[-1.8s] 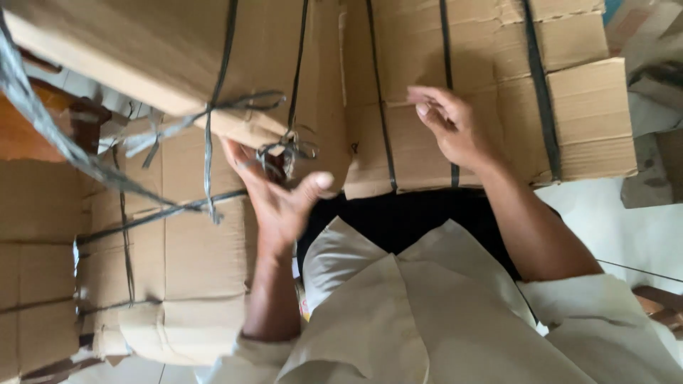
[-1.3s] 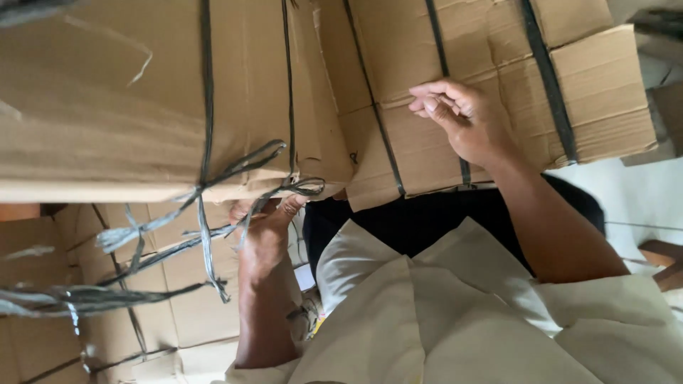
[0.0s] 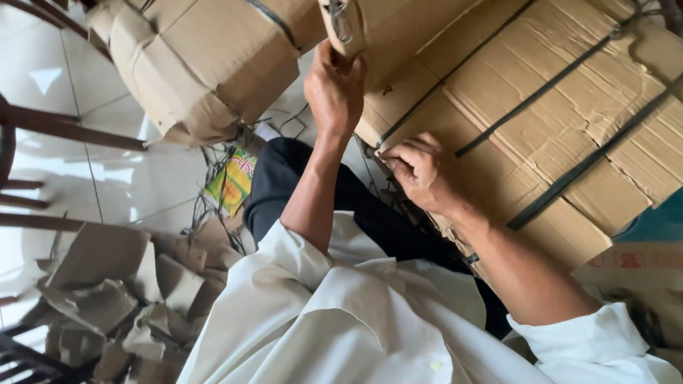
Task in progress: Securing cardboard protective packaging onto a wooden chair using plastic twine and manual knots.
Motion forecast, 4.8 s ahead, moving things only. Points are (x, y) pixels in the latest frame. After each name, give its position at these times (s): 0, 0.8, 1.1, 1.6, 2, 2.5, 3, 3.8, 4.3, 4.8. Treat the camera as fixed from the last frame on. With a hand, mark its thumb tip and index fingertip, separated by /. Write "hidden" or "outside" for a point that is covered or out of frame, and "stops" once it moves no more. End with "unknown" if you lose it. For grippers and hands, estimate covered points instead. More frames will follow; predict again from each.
long gray plastic twine: hidden (211, 180) (211, 180) (206, 166) (215, 175) (219, 166) (310, 124) (370, 69) (394, 88) (447, 126)
left hand: (357, 62)/(338, 43) (288, 142)/(287, 135) (216, 190)/(221, 192) (215, 186)/(218, 190) (220, 193)/(219, 194) (228, 172)/(231, 173) (272, 112)/(278, 114) (241, 69)/(248, 81) (361, 124)/(358, 127) (365, 106)/(363, 121)
right hand: (390, 162)/(383, 159) (376, 142)/(366, 135) (372, 129)/(366, 127) (408, 155)/(415, 172) (377, 133)/(381, 155) (334, 143)/(327, 132) (361, 155)/(362, 170) unknown

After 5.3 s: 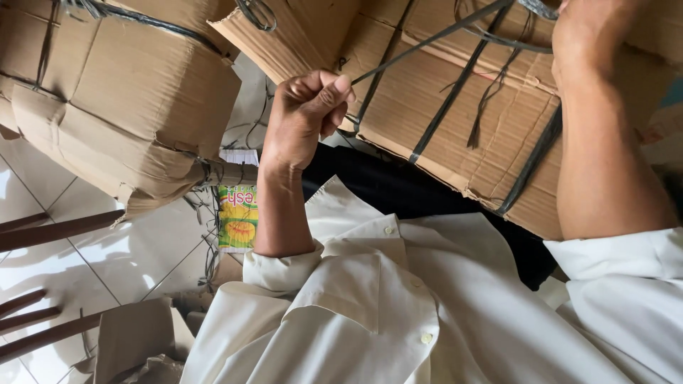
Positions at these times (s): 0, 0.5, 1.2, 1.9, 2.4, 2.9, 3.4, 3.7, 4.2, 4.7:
long gray plastic twine: (464, 23) (477, 17) (495, 12) (501, 12) stops
left hand: (343, 79)/(347, 99) (361, 91)/(365, 101) (367, 80)/(382, 69) (391, 84)/(385, 77) (401, 89)/(402, 87) (387, 78)/(393, 87) (411, 97)/(405, 106) (403, 91)/(398, 98) (404, 100)/(404, 90) (400, 97)/(403, 93)
right hand: outside outside (390, 85)/(389, 91) (419, 70)/(423, 84) (414, 82)/(414, 95) (416, 76)/(411, 82) (412, 78)/(411, 85) (411, 78)/(410, 77) (415, 79)/(415, 76) (416, 76)/(413, 76)

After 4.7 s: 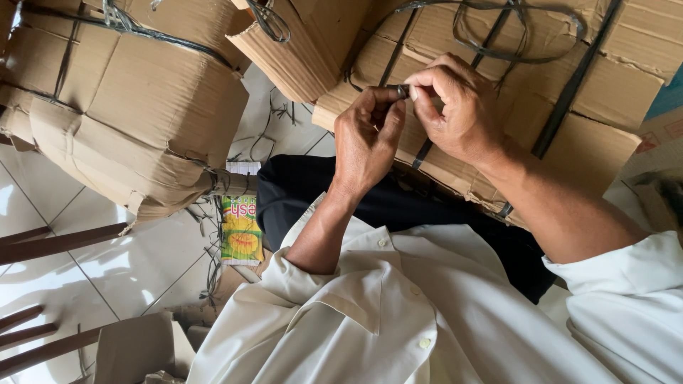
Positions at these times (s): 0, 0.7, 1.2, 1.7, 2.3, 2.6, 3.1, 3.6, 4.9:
long gray plastic twine: (496, 30) (498, 31) (498, 32) (498, 27) (454, 36) (442, 51) (422, 62) (419, 72) outside
left hand: (399, 108)/(402, 103) (405, 105)/(403, 105) (403, 107)/(407, 102) (400, 116)/(401, 130) (358, 114)/(358, 125) (350, 102)/(346, 124) (311, 68)/(276, 67) (331, 122)/(287, 111) (437, 17)/(420, 31)
right hand: (415, 88)/(412, 88) (417, 88)/(413, 87) (400, 118)/(388, 81) (421, 87)/(432, 103) (491, 18)/(486, 29) (498, 17)/(496, 27) (482, 34)/(483, 40) (479, 32)/(480, 41) outside

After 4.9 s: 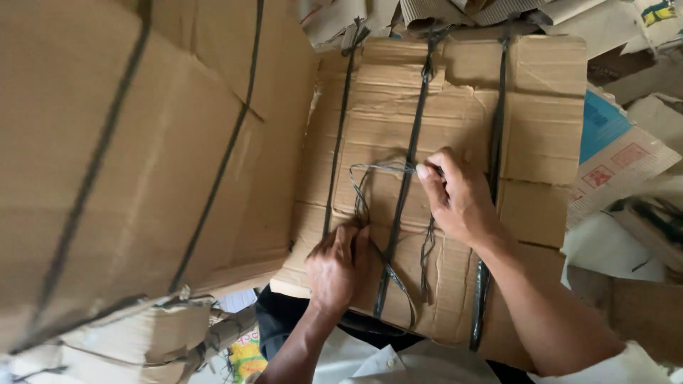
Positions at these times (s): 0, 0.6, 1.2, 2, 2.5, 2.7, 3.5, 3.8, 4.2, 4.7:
long gray plastic twine: (361, 181) (375, 169) (362, 146) hidden hidden hidden hidden hidden hidden hidden
left hand: (370, 227)/(360, 238) (383, 220)/(372, 225) (354, 188)/(316, 118) unknown
right hand: (420, 169)/(425, 171) (443, 153)/(447, 156) (429, 123)/(428, 130) unknown

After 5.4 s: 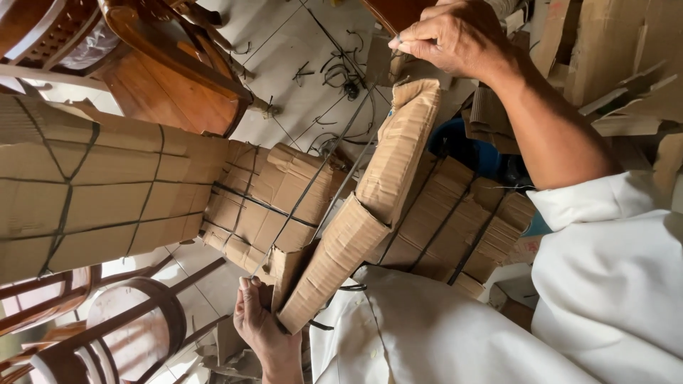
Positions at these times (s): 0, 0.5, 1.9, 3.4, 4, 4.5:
long gray plastic twine: (329, 156) (350, 185) (529, 285) (539, 206) (551, 208) (531, 209)
left hand: (241, 285)/(261, 288) (262, 269)/(273, 272) (344, 346)/(359, 358) (375, 297)/(383, 301) (401, 294)/(406, 304) (411, 301)/(418, 301)
right hand: (407, 44)/(400, 37) (501, 80)/(504, 75) (510, 311)/(508, 312) (538, 261)/(533, 264) (538, 234)/(533, 233) (522, 247)/(516, 245)

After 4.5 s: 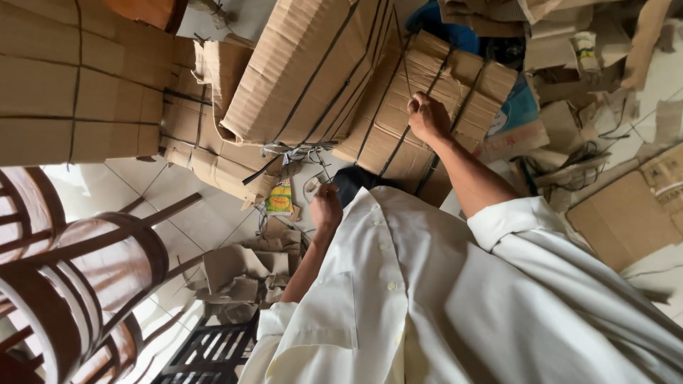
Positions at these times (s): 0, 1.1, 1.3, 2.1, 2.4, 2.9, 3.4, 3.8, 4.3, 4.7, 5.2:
long gray plastic twine: (404, 64) (414, 85) (413, 91) (410, 115) (337, 190) (330, 205) (357, 207) (363, 201) (370, 190) stops
left hand: (328, 192)/(337, 190) (334, 179)/(340, 178) (333, 177)/(338, 173) (357, 178)/(363, 181) (368, 183)/(375, 187) (347, 204)/(356, 207) (377, 209)/(382, 214) (390, 205)/(395, 205) (402, 182)/(401, 181) (401, 193)/(402, 188) (339, 205)/(344, 202)
right hand: (409, 105)/(407, 108) (428, 118)/(426, 127) (430, 119)/(428, 132) (413, 132)/(409, 138) (412, 127)/(406, 129) (409, 129)/(405, 133) (393, 162)/(391, 167) (395, 165)/(393, 172) (390, 180)/(388, 184) (391, 174)/(392, 178) (386, 178)/(389, 183)

